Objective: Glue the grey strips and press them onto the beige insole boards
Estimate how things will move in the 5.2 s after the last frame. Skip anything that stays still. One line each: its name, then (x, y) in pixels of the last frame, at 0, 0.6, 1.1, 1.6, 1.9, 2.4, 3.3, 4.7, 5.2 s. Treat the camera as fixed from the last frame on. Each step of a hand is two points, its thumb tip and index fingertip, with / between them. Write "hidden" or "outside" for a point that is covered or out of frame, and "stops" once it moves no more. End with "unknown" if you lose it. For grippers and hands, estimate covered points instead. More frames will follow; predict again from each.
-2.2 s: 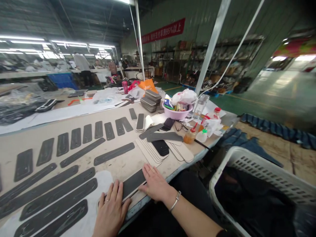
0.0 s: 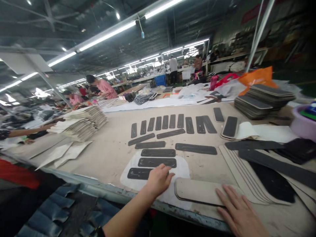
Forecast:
grey strip: (142, 139) (143, 139) (142, 139) (148, 141) (178, 187) (193, 182) (203, 191) (203, 191) (207, 192)
left hand: (173, 174)/(172, 170) (129, 146)/(130, 147) (130, 145)/(130, 146) (134, 140)/(133, 140) (154, 166)/(152, 167) (171, 186)/(169, 187) (187, 181)/(182, 183) (183, 179)/(180, 179) (183, 181)/(180, 180)

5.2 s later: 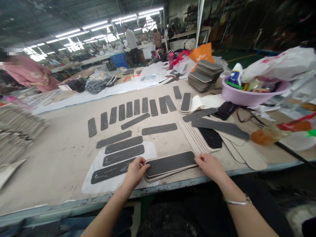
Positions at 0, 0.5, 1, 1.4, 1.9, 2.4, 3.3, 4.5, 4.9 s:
grey strip: (171, 163) (166, 166) (166, 165) (170, 164) (166, 164) (168, 164) (165, 165) (171, 162) (170, 163)
left hand: (148, 165)/(145, 165) (149, 168)/(146, 168) (149, 167)/(147, 171) (149, 168)/(145, 171) (150, 168)/(146, 172) (150, 169)/(146, 171) (150, 169)/(146, 172) (148, 169)/(145, 172) (148, 171)/(142, 175)
right hand: (197, 158)/(199, 164) (197, 158)/(198, 163) (197, 159)/(197, 163) (197, 159)/(198, 163) (198, 160)/(198, 163) (198, 160)/(197, 163) (184, 163)/(183, 151) (192, 158)/(198, 146) (195, 154)/(194, 157)

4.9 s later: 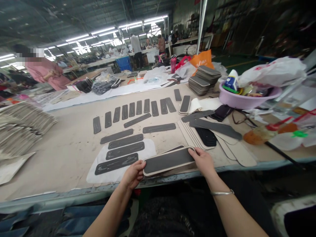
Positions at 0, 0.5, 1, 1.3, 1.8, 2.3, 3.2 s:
beige insole board: (242, 153) (242, 153) (242, 153) (242, 153) (242, 153) (239, 150) (187, 158)
left hand: (147, 163)/(142, 166) (144, 166)/(142, 161) (167, 171)/(162, 155) (160, 172)/(157, 156) (159, 171)/(157, 156) (160, 173)/(158, 157) (177, 167)/(179, 169)
right hand: (190, 149)/(190, 153) (182, 147)/(183, 144) (180, 150)/(183, 145) (181, 148)/(184, 142) (173, 161)/(176, 147) (238, 157)/(251, 152) (177, 170)/(176, 174)

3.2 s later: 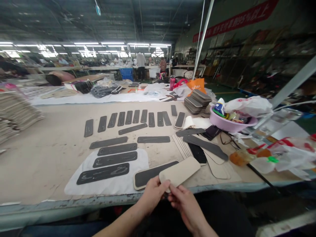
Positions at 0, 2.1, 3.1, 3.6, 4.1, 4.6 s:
beige insole board: (180, 172) (157, 176) stops
grey strip: (89, 128) (92, 122) (155, 168) (158, 171) stops
left hand: (170, 181)/(171, 183) (92, 129)/(92, 128) (134, 168)/(129, 165) (137, 176)/(133, 173) (140, 191)/(137, 169) (138, 187)/(136, 173)
right hand: (170, 185)/(168, 189) (176, 167)/(176, 159) (183, 164)/(180, 166) (181, 164)/(181, 165) stops

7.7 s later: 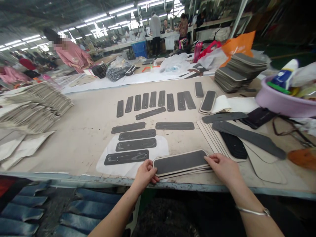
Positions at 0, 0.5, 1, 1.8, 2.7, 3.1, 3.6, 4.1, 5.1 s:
left hand: (159, 167)/(155, 166) (161, 167)/(156, 166) (160, 166)/(155, 161) (160, 165)/(155, 159) (157, 168)/(155, 170) (158, 168)/(157, 170) (158, 171)/(162, 166) (157, 173)/(163, 164) (161, 163)/(156, 172)
right hand: (206, 157)/(209, 160) (208, 156)/(210, 159) (202, 157)/(202, 149) (201, 156)/(203, 149) (206, 154)/(206, 156) (210, 154)/(209, 156) (209, 155)/(208, 157) (207, 155)/(206, 155) (206, 155)/(205, 152)

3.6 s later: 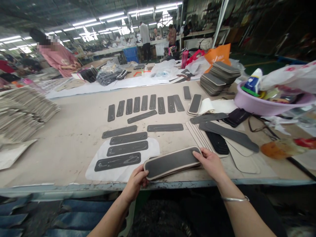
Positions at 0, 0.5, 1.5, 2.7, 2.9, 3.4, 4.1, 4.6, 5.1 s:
left hand: (148, 172)/(152, 167) (147, 174)/(153, 164) (151, 164)/(147, 174) (151, 162)/(147, 165) (150, 161)/(146, 164) (151, 162)/(147, 165) (151, 163)/(147, 165) (148, 164)/(146, 159) (166, 172)/(168, 170)
right hand: (194, 152)/(194, 155) (192, 153)/(192, 153) (192, 153)/(191, 150) (195, 150)/(195, 143) (195, 150)/(195, 143) (187, 155)/(189, 143) (172, 171)/(178, 154) (182, 167)/(191, 152) (181, 169)/(178, 163)

